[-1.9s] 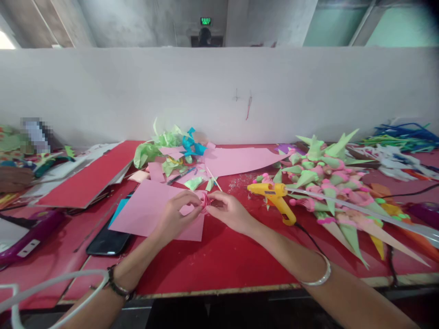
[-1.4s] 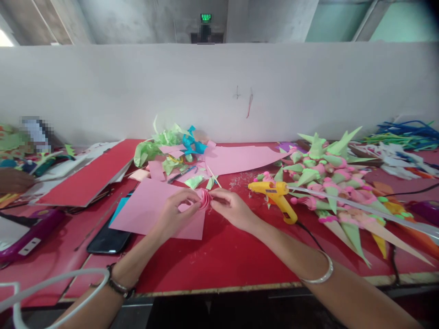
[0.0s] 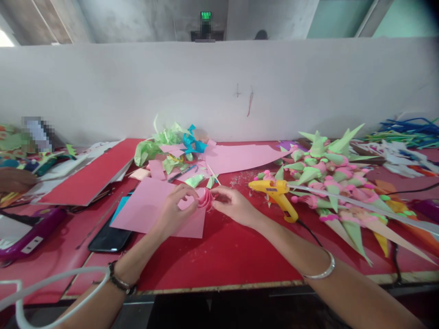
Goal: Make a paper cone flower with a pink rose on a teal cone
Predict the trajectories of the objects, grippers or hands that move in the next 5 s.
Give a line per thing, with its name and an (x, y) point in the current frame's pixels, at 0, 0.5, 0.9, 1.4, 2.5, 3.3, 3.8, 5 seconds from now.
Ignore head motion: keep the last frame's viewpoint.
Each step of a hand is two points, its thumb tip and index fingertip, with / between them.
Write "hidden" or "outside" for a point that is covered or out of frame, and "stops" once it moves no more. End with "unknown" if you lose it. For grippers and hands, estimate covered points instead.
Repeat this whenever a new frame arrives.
curled pink paper petal cluster: (204, 196) (204, 196) (204, 197) (205, 196) (219, 199) (217, 210) (218, 207) (221, 219)
curled pink paper petal cluster: (208, 199) (208, 197) (208, 198) (212, 198) (239, 226) (236, 225) (236, 224) (230, 221)
left hand: (197, 200)/(197, 200) (197, 201)/(199, 202) (199, 201)/(200, 203) (200, 203)/(204, 205) (215, 198)/(217, 199) (210, 206)/(211, 207) (217, 217)/(215, 216) (218, 226)/(213, 226)
right hand: (213, 203)/(204, 196) (212, 202)/(211, 198) (214, 199)/(213, 201) (209, 207)/(204, 197) (245, 225)/(239, 213) (246, 224)/(244, 220) (245, 219)/(246, 220) (239, 216)/(239, 218)

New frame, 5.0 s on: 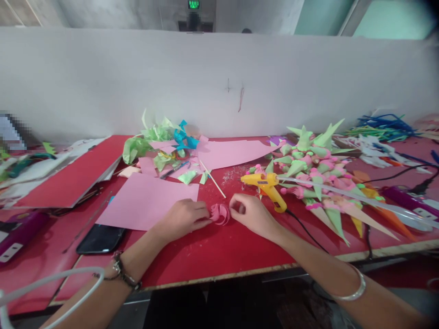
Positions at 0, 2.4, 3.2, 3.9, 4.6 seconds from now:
yellow hot glue gun: (266, 185) (240, 175) (237, 178) stops
curled pink paper petal cluster: (215, 213) (203, 189) stops
left hand: (212, 220)/(207, 221) (186, 192)/(192, 196) stops
right hand: (232, 210)/(232, 212) (242, 191)/(248, 184) (241, 193)/(247, 188) (244, 192)/(249, 191) (245, 192)/(253, 191)

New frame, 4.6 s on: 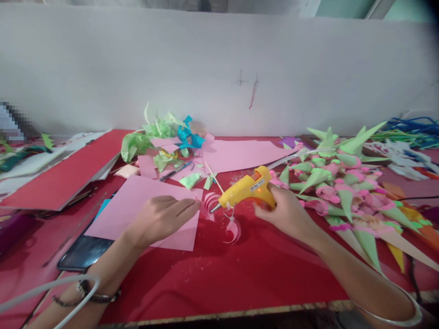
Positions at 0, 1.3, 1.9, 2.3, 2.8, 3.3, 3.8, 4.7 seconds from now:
yellow hot glue gun: (249, 188) (250, 186) (254, 181) (264, 170) (253, 175) (254, 176) stops
curled pink paper petal cluster: (211, 204) hidden (209, 203) (200, 194) (200, 192) (200, 191) (201, 194) (212, 219)
right hand: (258, 204)/(267, 205) (259, 200)/(259, 197) (254, 197)/(262, 190) (271, 181)/(270, 176) (263, 185)/(259, 182) (262, 185)/(262, 184) (268, 197)/(280, 203) (239, 229)/(237, 228)

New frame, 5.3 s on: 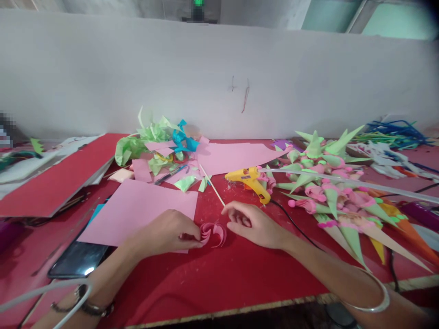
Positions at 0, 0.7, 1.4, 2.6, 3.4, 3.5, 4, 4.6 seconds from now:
curled pink paper petal cluster: (205, 234) (210, 236) (212, 237) (212, 236) (212, 237) (212, 237) (213, 237) (214, 241)
left hand: (201, 241)/(188, 245) (203, 241)/(202, 244) (207, 236)/(202, 233) (207, 235)/(206, 235) (207, 236)/(207, 235) (207, 235)/(207, 235) (208, 235)/(205, 237) (210, 239)/(205, 236)
right hand: (228, 227)/(224, 219) (226, 233)/(218, 227) (224, 233)/(220, 229) (223, 230)/(217, 222) (222, 228)/(219, 230) (222, 228)/(218, 231) (221, 228)/(217, 232) (222, 233)/(219, 235)

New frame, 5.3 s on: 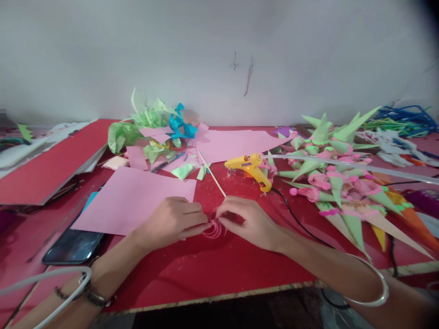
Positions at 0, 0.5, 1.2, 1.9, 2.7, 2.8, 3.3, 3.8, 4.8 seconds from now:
curled pink paper petal cluster: (212, 228) (212, 217) (215, 217) (216, 220) (216, 229) (216, 230) (215, 231) (215, 230) (214, 223)
curled pink paper petal cluster: (218, 228) (218, 218) (221, 218) (221, 222) (222, 230) (222, 231) (223, 233) (223, 232) (221, 226)
left hand: (207, 226)/(203, 223) (205, 219)/(206, 218) (212, 233)/(213, 208) (212, 224)/(210, 214) (212, 223)/(210, 222) (212, 222)/(210, 222) (212, 221)/(209, 223) (212, 222)/(210, 224) (209, 219)/(211, 219)
right hand: (221, 219)/(217, 222) (224, 218)/(220, 219) (226, 219)/(226, 222) (226, 220)/(224, 221) (223, 219)/(220, 222) (224, 219)/(219, 222) (223, 221)/(220, 226) (223, 222)/(219, 227) (224, 219)/(223, 220)

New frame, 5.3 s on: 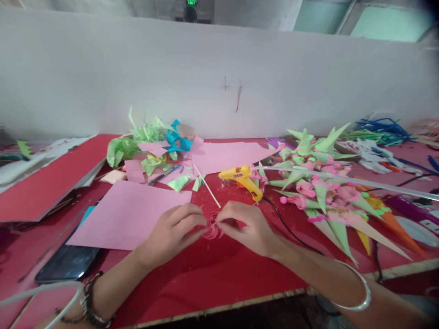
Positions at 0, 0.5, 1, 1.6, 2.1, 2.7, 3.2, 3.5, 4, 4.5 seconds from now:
left hand: (204, 228)/(205, 225) (205, 229)/(203, 230) (204, 229)/(202, 229) (204, 228)/(202, 229) (204, 226)/(203, 228) (203, 227)/(203, 226) (203, 229)/(202, 230) (204, 228)/(202, 227) (206, 234)/(208, 222) (212, 247)/(217, 206)

